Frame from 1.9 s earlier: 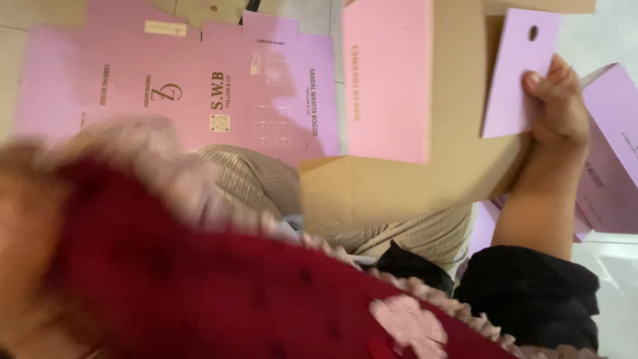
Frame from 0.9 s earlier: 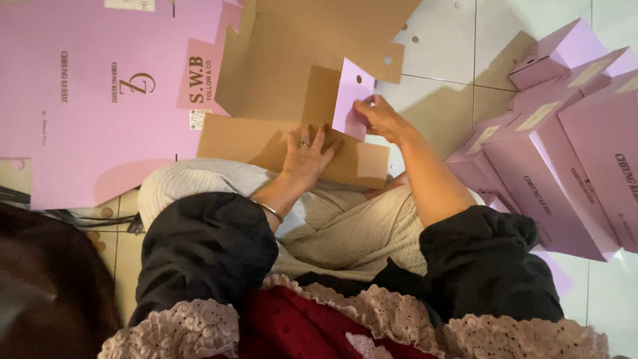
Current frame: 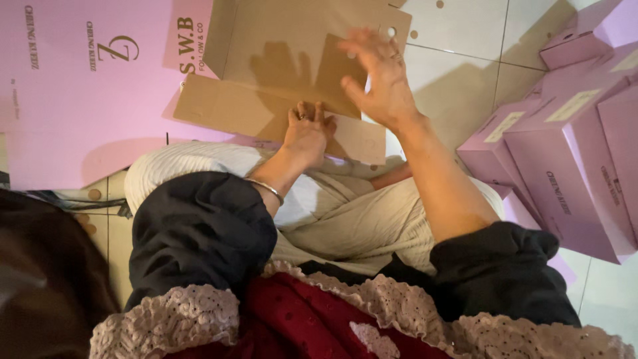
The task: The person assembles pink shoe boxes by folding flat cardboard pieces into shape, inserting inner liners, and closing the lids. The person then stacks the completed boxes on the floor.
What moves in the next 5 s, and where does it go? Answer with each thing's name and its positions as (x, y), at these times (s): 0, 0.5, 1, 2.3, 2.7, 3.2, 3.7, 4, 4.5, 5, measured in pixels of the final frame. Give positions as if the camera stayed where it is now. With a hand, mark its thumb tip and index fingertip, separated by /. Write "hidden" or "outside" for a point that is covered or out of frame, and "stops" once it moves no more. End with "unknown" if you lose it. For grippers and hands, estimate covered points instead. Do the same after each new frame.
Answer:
pink and brown cardboard shoe box blank: (289, 42) (294, 37) (295, 29) (290, 31) (291, 33) (296, 28) (298, 24) (314, 23) (314, 28) (302, 48)
left hand: (319, 146)/(332, 116) (312, 119)/(324, 92) (321, 114)/(335, 96) (330, 132)/(325, 121) (323, 136)/(318, 131) (292, 102)/(288, 97) (280, 98)/(266, 71) (304, 122)/(313, 83) (262, 102)/(264, 95) (236, 96)/(256, 78)
right hand: (353, 87)/(349, 56) (370, 132)/(358, 101) (379, 141)/(353, 95) (387, 84)/(373, 79) (385, 83)/(374, 79) (365, 93)/(362, 87) (366, 93)/(362, 85) (338, 108)/(338, 103) (358, 130)/(356, 57) (341, 113)/(334, 99)

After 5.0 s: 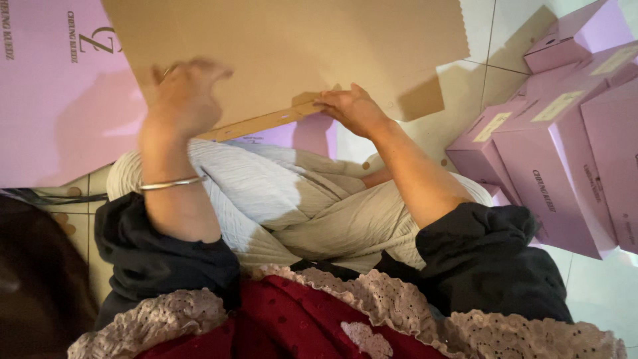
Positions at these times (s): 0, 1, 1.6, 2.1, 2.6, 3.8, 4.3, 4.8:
pink and brown cardboard shoe box blank: (284, 45) (285, 42) (282, 34) (278, 27) (272, 25) (281, 8) (349, 45) (321, 40)
left hand: (212, 92)/(234, 73) (319, 121)/(314, 90) (314, 119)/(309, 84) (313, 119)/(308, 83) (305, 97)/(301, 98) (302, 74)/(304, 79) (248, 34)/(233, 21) (228, 32)/(221, 7)
right hand: (325, 112)/(317, 98) (349, 111)/(357, 64) (363, 108)/(365, 67) (356, 94)/(351, 90) (339, 98)/(338, 92) (331, 64)/(342, 62) outside (431, 33)/(423, 29)

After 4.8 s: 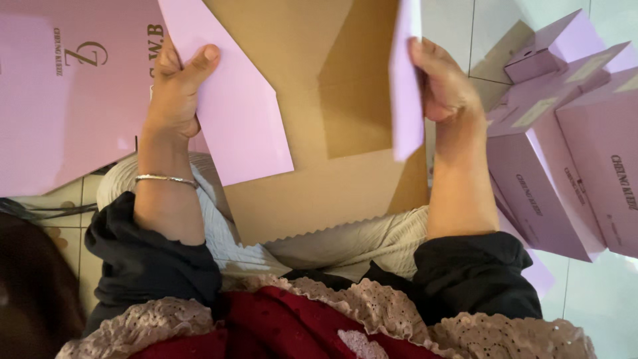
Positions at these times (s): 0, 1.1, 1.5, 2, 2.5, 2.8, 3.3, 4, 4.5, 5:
pink and brown cardboard shoe box blank: (304, 55) (203, 19) (191, 24) (160, 64) (187, 45) (238, 44) (309, 33) (251, 37) (301, 45) (331, 57)
left hand: (215, 48)/(210, 26) (215, 47)/(207, 42) (282, 81)/(281, 79) (314, 116)/(314, 116) (324, 106)/(322, 110) (306, 88)/(305, 90) (153, 49)/(175, 32) (191, 64)/(183, 58) (333, 153)/(327, 143) (235, 69)/(239, 46)
right hand: (407, 46)/(400, 43) (361, 58)/(379, 32) (354, 76)/(365, 32) (324, 114)/(333, 65) (397, 73)/(394, 57) (459, 76)/(463, 43) (522, 78)/(515, 36) (398, 58)/(417, 17) (305, 151)/(309, 70) (367, 157)/(336, 102)

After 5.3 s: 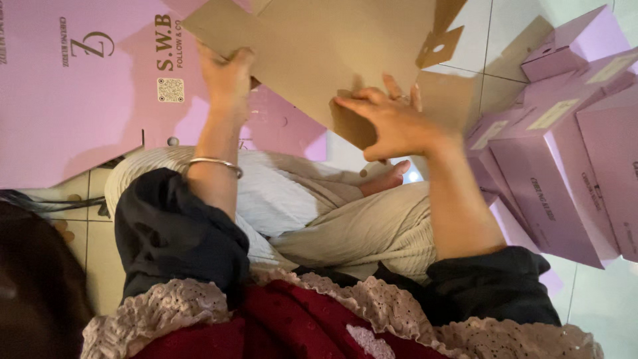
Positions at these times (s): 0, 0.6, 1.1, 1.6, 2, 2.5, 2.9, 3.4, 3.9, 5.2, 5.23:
pink and brown cardboard shoe box blank: (344, 45) (357, 58) (353, 57) (350, 54) (347, 48) (359, 48) (359, 53) (364, 59) (365, 57) (361, 60) (356, 57)
left hand: (250, 49)/(218, 24) (258, 58)/(220, 22) (254, 89)/(246, 69) (242, 88)/(242, 73) (258, 88)/(256, 64) (268, 53)/(278, 27) (274, 57)/(283, 33) (300, 57)/(286, 38) (314, 91)/(314, 71) (286, 75)/(271, 76) (286, 74)/(269, 76)
right hand: (366, 160)/(339, 96) (351, 142)/(315, 117) (362, 139)/(335, 126) (341, 120)/(345, 111) (338, 99)/(348, 100) (336, 93)/(344, 88) (326, 65)/(338, 68) (316, 88)/(338, 90) (312, 91)/(323, 87) (433, 107)/(459, 49) (432, 113)/(459, 46)

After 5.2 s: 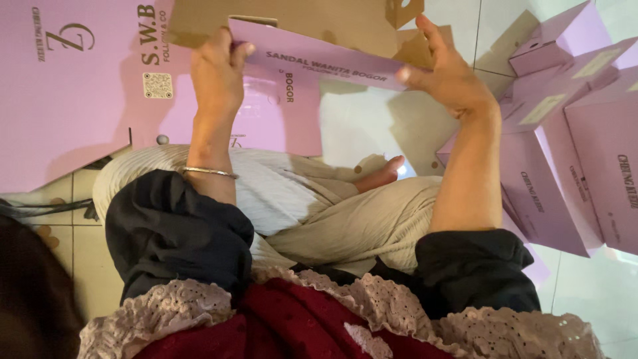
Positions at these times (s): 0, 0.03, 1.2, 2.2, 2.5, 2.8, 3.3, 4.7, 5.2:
pink and brown cardboard shoe box blank: (324, 30) (319, 26) (310, 27) (369, 21) (418, 31) (423, 40) (440, 59) (391, 67) (396, 65)
left hand: (249, 45)/(232, 46) (248, 44)/(230, 46) (318, 101)/(318, 66) (370, 69)/(360, 65) (379, 65)/(364, 68) (393, 79)/(381, 77) (375, 88)/(385, 68) (372, 98)/(367, 104) (381, 94)/(380, 100)
right hand: (397, 80)/(422, 21) (396, 85)/(422, 17) (393, 96)/(412, 67) (429, 55)/(431, 17) (432, 74)/(443, 65) (425, 84)/(465, 33) (412, 100)/(417, 94) (381, 119)/(378, 123) (381, 118)/(378, 122)

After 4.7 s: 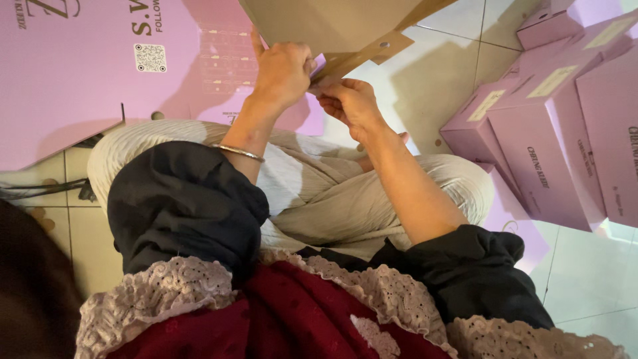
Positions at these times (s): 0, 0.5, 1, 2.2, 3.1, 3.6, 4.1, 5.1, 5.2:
pink and brown cardboard shoe box blank: (334, 20) (337, 16) (344, 12) (336, 20) (329, 21) stops
left hand: (314, 59)/(310, 67) (323, 53)/(322, 61) (324, 42)/(327, 53) (317, 39)/(319, 46) (306, 53)/(311, 58) (310, 48)/(314, 53) (311, 50)/(314, 55) stops
right hand: (326, 85)/(325, 90) (325, 82)/(322, 88) (330, 79)/(326, 85) (318, 83)/(320, 84) (313, 85)/(316, 84) (311, 88)/(315, 88) (311, 86)/(313, 88) (309, 77)/(309, 87) (308, 77)/(309, 86)

